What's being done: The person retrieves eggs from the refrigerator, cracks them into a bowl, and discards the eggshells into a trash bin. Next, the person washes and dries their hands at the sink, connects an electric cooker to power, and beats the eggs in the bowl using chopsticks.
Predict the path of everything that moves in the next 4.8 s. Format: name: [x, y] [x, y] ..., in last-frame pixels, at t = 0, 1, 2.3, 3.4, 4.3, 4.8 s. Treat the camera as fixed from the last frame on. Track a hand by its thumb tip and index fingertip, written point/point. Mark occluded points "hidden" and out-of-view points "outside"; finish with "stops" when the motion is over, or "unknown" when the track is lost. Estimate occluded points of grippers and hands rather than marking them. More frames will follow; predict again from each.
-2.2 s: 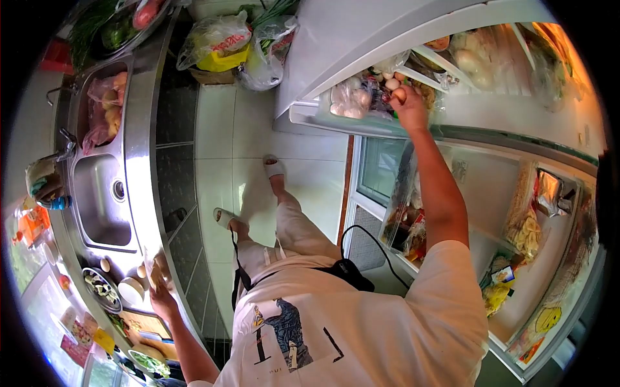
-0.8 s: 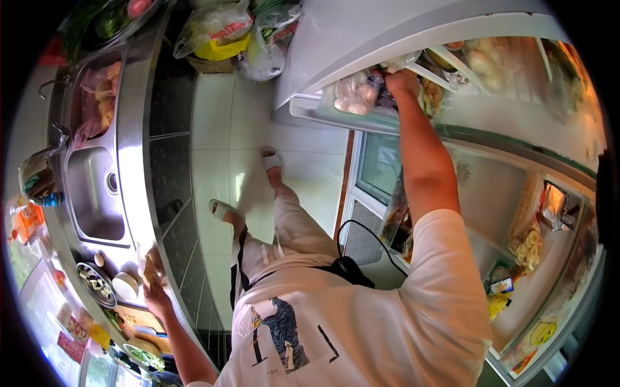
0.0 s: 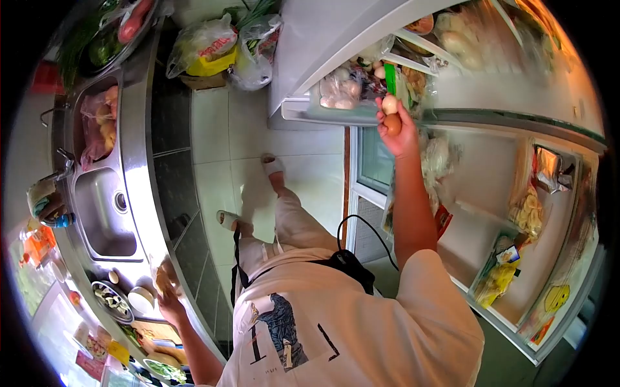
brown egg: [392, 124] [400, 186] [396, 134] [380, 183] hidden hidden
pale egg: [389, 104] [397, 165] [391, 115] [375, 166] [407, 267] [402, 275]
plastic bag of yellowish food: [166, 280] [366, 140] [395, 71] hidden hidden hidden
clear refrigerator drawer: [371, 94] [371, 94] [369, 90] [384, 62] stops
refrigerator door: [494, 223] [494, 223] [494, 223] [494, 223] [510, 203] [512, 215]
left hand: [167, 288]/[160, 291] [355, 129]/[356, 131] [348, 98]/[352, 100] [305, 160]/[304, 166] [200, 240]/[203, 238] [196, 254]/[200, 253]
right hand: [400, 104]/[387, 95] [406, 169]/[399, 154] [404, 114]/[394, 106] [383, 163]/[373, 157] [410, 264]/[423, 255] [401, 274]/[412, 261]

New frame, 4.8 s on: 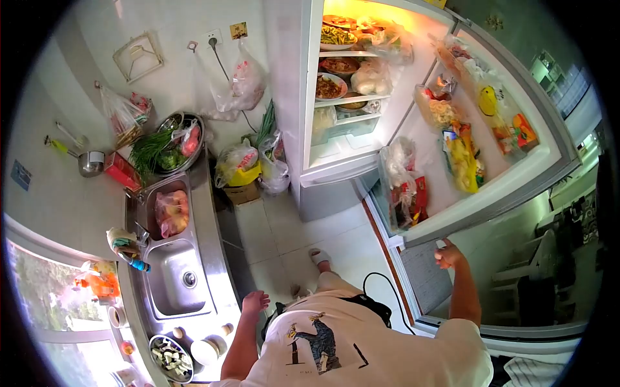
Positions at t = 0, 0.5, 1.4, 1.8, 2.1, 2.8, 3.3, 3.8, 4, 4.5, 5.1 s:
brown egg: hidden hidden hidden [280, 199] [263, 232] [225, 307] [206, 349] stops
pale egg: [439, 254] hidden hidden [267, 203] [208, 318] [204, 352] [200, 359] stops
refrigerator door: [465, 140] [438, 136] [347, 97] [321, 125] [321, 125] hidden hidden hidden hidden hidden hidden
left hand: [261, 291]/[264, 292] [257, 296]/[260, 297] [273, 330]/[276, 328] [250, 343]/[253, 340] [215, 360]/[222, 359] [213, 362]/[220, 361] [202, 363]/[191, 362] [200, 358]/[192, 354] stops
right hand: [436, 251]/[441, 240] [372, 244]/[367, 227] [317, 173]/[304, 157] [266, 203]/[260, 204] [211, 321]/[206, 316] [209, 352]/[199, 351] [196, 355]/[202, 354] stops

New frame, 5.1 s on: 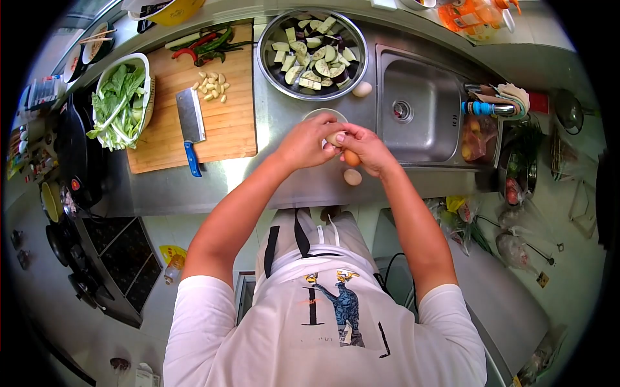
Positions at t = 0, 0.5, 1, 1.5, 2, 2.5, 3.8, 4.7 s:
brown egg: [351, 157] [351, 158] hidden hidden hidden [355, 170] [346, 146] [329, 135]
pale egg: [336, 138] [335, 139] [338, 136] [329, 139] [326, 138] [326, 143] [311, 158] hidden
left hand: [335, 147]/[345, 128] [328, 145]/[347, 127] [321, 147]/[332, 130] [319, 150]/[321, 130] [318, 152]/[312, 131] [332, 152]/[328, 133] [322, 158]/[314, 147] [332, 146]/[328, 121]
right hand: [338, 135]/[331, 130] [336, 138]/[331, 131] [338, 144]/[343, 127] [337, 148]/[341, 128] [341, 144]/[343, 126] [343, 145]/[331, 144] [346, 154]/[344, 133] [335, 127]/[326, 129]

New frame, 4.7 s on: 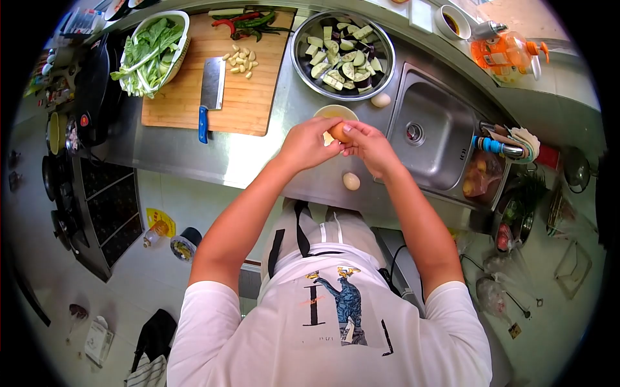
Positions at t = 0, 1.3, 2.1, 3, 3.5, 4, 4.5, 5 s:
brown egg: [339, 132] [342, 127] [341, 131] [339, 132] [350, 138] [337, 150] hidden hidden
pale egg: hidden hidden hidden [314, 143] [327, 149] hidden hidden hidden
pale egg: [381, 100] [381, 100] [381, 100] [381, 100] [381, 100] [381, 100] [380, 114] [350, 147]
left hand: [339, 143]/[341, 118] [343, 134]/[350, 117] [326, 139]/[333, 117] [332, 144]/[329, 121] [324, 124]/[335, 118] [337, 136]/[340, 136] [326, 158]/[324, 145] [328, 154]/[320, 139]
right hand: [347, 125]/[338, 126] [343, 125]/[335, 122] [346, 140]/[351, 118] [357, 133]/[352, 127] [370, 132]/[356, 128] [347, 148]/[347, 139] [376, 120]/[385, 107] [348, 158]/[348, 137]

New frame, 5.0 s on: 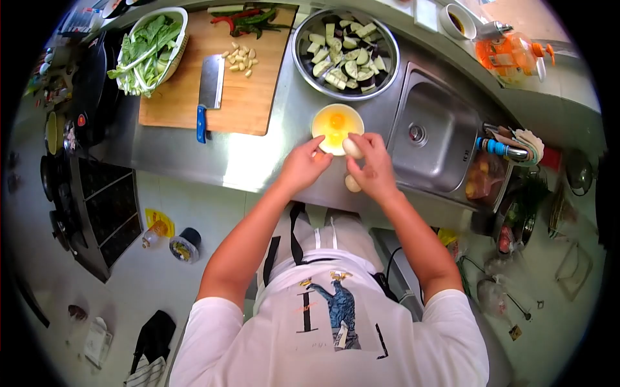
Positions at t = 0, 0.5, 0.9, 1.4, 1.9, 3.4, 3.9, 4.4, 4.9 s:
pale egg: [353, 148] [344, 136] [344, 132] [344, 129] [344, 136] [347, 145] [336, 160] [331, 154] [299, 163]
left hand: [330, 155]/[322, 139] [339, 146]/[342, 122] [345, 141]/[348, 122] [330, 138]/[340, 117] [330, 148]/[332, 125] [318, 121]/[344, 128] [343, 138]/[350, 137] [337, 136]/[345, 134] [303, 143]/[310, 150]
right hand: [351, 159]/[351, 138] [350, 134]/[344, 127] [348, 132]/[340, 125] [351, 138]/[349, 120] [356, 147]/[356, 125] [367, 128]/[363, 127] [345, 145]/[346, 139] [354, 153]/[352, 144] [354, 185]/[353, 170]

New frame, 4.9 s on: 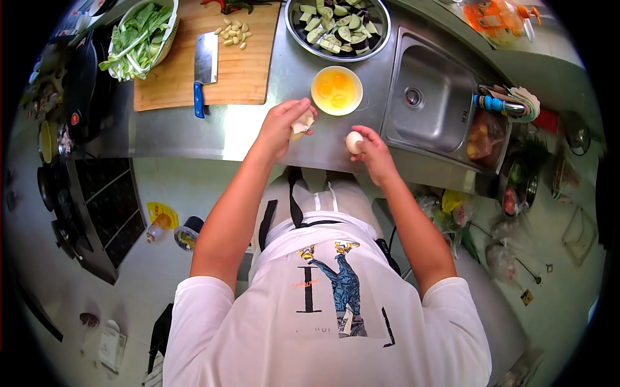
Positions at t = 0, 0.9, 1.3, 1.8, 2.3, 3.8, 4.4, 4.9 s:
pale egg: [302, 121] [316, 121] hidden hidden hidden hidden hidden hidden
cream egg: [355, 142] [356, 104] [348, 97] [349, 94] [348, 91] [357, 88] [352, 124] [173, 255]
left hand: [305, 101]/[312, 109] [330, 119]/[322, 102] [340, 105]/[344, 81] [348, 102]/[354, 83] [337, 97]/[350, 81] [354, 103]/[354, 77] [322, 123]/[327, 108] [144, 268]/[146, 257]
right hand: [358, 143]/[355, 129] [350, 111]/[354, 92] [354, 90]/[348, 90] [352, 86]/[346, 88] [351, 92]/[346, 88] [380, 89]/[362, 82] [373, 115]/[354, 106] [177, 240]/[176, 237]

